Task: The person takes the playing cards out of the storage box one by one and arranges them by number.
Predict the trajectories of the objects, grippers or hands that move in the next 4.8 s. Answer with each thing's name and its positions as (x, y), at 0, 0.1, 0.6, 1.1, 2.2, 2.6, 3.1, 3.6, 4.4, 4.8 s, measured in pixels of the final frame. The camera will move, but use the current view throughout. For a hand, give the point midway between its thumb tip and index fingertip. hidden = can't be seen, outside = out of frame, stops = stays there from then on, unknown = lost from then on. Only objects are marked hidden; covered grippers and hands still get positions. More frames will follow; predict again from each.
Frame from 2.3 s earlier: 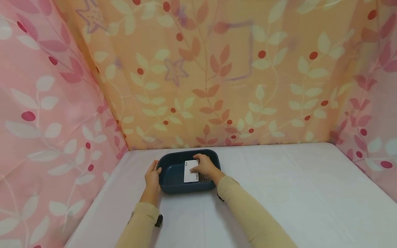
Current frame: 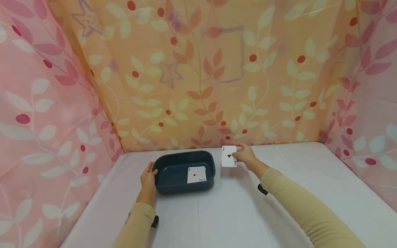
right hand: (232, 150) (234, 150) (235, 154) (233, 158) (231, 154) (226, 154) (212, 155) (202, 161) (195, 170) (195, 176)

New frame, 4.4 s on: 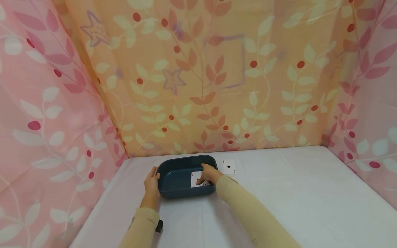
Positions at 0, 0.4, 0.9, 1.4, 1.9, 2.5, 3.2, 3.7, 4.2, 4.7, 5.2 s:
ace of diamonds playing card: (198, 179) (197, 180) (194, 180) (192, 178) (191, 170) (203, 167) (213, 168) (219, 166) (226, 164) (234, 162) (240, 161)
right hand: (198, 174) (198, 180) (196, 180) (193, 173) (194, 166) (207, 162) (217, 163) (223, 161) (232, 160) (239, 158) (245, 157)

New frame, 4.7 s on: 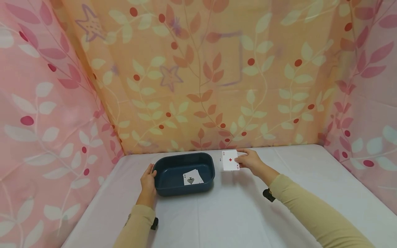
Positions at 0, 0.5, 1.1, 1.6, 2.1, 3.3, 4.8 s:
ace of diamonds playing card: (230, 160) (237, 159) (243, 158) (246, 160) (246, 160) (246, 164) (246, 164)
right hand: (235, 156) (242, 155) (249, 155) (252, 157) (253, 158) (255, 160) (232, 157)

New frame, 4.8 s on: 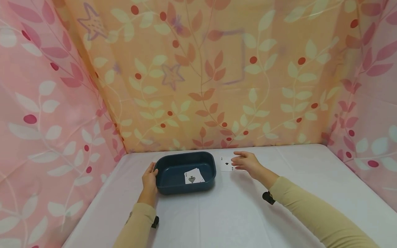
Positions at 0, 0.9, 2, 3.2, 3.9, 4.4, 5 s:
ace of spades playing card: (192, 179) (192, 179) (192, 179) (191, 178) (191, 175) (189, 166) (198, 163)
right hand: (233, 157) (216, 158) (195, 167) (193, 179) (191, 171) (192, 160) (201, 155)

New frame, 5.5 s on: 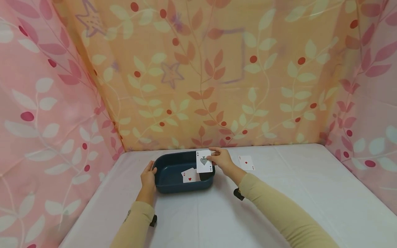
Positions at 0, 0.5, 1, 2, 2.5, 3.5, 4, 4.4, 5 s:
ace of spades playing card: (204, 161) (210, 161) (216, 162) (228, 161) (235, 160) (247, 160) (253, 160) (258, 161) (263, 160)
right hand: (207, 153) (214, 154) (219, 154) (232, 154) (239, 153) (251, 152) (258, 153) (263, 155) (270, 155)

